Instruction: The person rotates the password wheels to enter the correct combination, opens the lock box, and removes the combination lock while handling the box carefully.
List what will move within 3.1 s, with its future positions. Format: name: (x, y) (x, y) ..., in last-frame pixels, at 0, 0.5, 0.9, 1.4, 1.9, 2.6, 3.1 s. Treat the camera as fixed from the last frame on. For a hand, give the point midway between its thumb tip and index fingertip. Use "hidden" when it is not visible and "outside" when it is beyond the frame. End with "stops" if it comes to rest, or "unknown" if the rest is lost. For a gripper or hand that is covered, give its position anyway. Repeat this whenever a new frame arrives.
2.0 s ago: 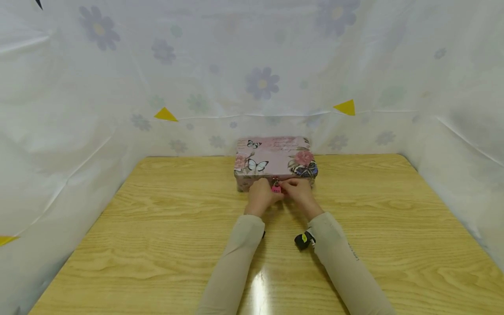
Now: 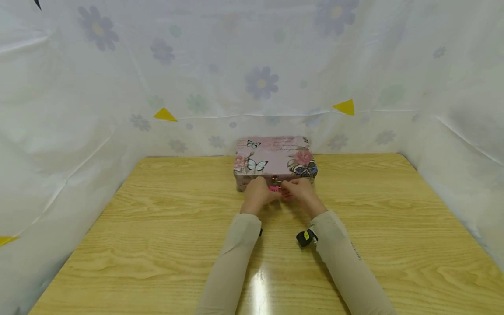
left hand: (277, 194) (277, 195) (277, 194) (279, 194) (280, 190) (275, 182) (275, 178)

